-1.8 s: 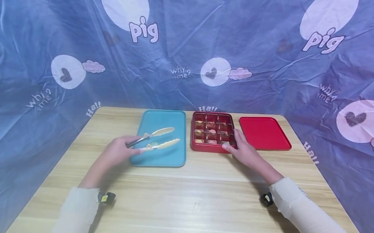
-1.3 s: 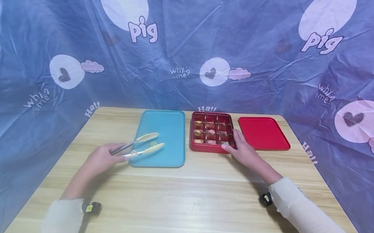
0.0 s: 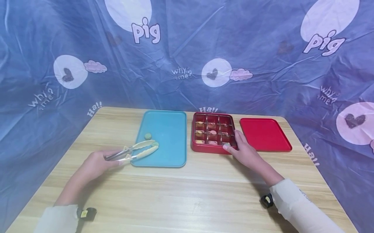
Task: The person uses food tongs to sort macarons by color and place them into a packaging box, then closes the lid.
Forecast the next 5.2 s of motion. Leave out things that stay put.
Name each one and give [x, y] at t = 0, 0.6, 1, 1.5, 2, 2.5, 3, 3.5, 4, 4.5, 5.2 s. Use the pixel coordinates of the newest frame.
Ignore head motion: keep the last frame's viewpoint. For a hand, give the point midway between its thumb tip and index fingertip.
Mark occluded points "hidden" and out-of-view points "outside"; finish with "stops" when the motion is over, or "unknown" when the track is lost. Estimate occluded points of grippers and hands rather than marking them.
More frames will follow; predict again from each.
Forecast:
cream-tipped metal food tongs: [132, 153] [135, 149] [144, 142] [160, 135] [183, 132] [198, 128] [207, 128] [208, 127] [205, 125] [181, 129] [144, 137]
green macaron: [155, 145] [158, 141] [167, 135] [183, 130] [204, 130] [218, 127] [226, 127] [225, 134] stops
left hand: [124, 156] [127, 152] [136, 146] [153, 138] [175, 135] [191, 130] [202, 128] [203, 127] [199, 126] [174, 130] [137, 140]

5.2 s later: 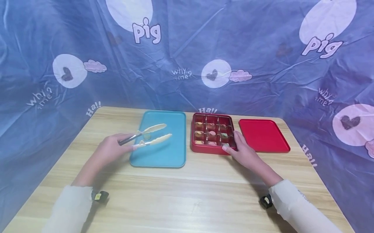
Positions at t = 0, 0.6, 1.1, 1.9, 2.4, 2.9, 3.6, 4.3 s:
cream-tipped metal food tongs: [144, 137] [129, 143] [126, 143] [127, 144] [129, 146] [133, 144] [137, 142] [142, 141]
green macaron: [147, 137] [147, 137] [147, 137] [149, 138] [150, 138] [153, 137] [159, 135] [165, 133]
left hand: [137, 140] [122, 146] [119, 147] [120, 148] [122, 150] [126, 147] unknown

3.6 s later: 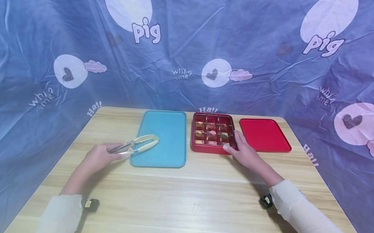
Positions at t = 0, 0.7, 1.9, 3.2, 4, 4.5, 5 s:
cream-tipped metal food tongs: [138, 142] [143, 141] [190, 121] [208, 119] [204, 118] [187, 117] [155, 117]
green macaron: [159, 135] [165, 133] [210, 118] [226, 119] [223, 127] stops

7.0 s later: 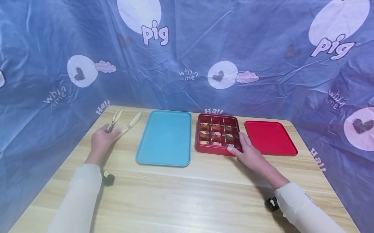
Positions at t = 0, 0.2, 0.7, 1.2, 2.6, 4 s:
left hand: [115, 126] [120, 120] [186, 127] [250, 150] [262, 146] [264, 149]
right hand: [238, 139] [239, 139] [255, 132] [275, 123] [289, 126] [293, 126]

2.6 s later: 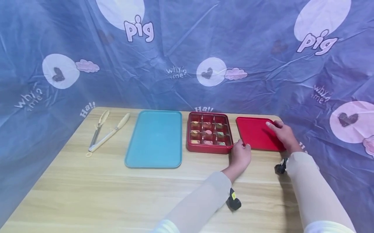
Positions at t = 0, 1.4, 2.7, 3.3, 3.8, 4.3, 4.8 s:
red square box lid: [261, 134] [267, 136] [243, 127] [218, 124] [215, 122] [212, 118] [212, 115]
left hand: [252, 143] [255, 146] [227, 140] [199, 135] [196, 134] [191, 126] [190, 123]
right hand: [278, 122] [282, 121] [265, 108] [243, 105] [242, 102] [242, 100] [243, 96]

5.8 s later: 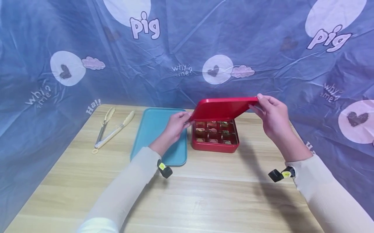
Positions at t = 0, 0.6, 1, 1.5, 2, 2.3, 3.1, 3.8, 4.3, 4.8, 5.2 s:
red square box lid: [223, 108] [219, 118] [218, 121] [216, 124] stops
left hand: [196, 114] [197, 105] [201, 105] [201, 106] [201, 107] [201, 107] [201, 109] [201, 109] [208, 110] [212, 117] [212, 118]
right hand: [261, 96] [254, 119] [250, 128] [244, 133] [243, 133] [243, 133] [242, 136] [242, 136] [238, 119] [227, 116] [227, 117]

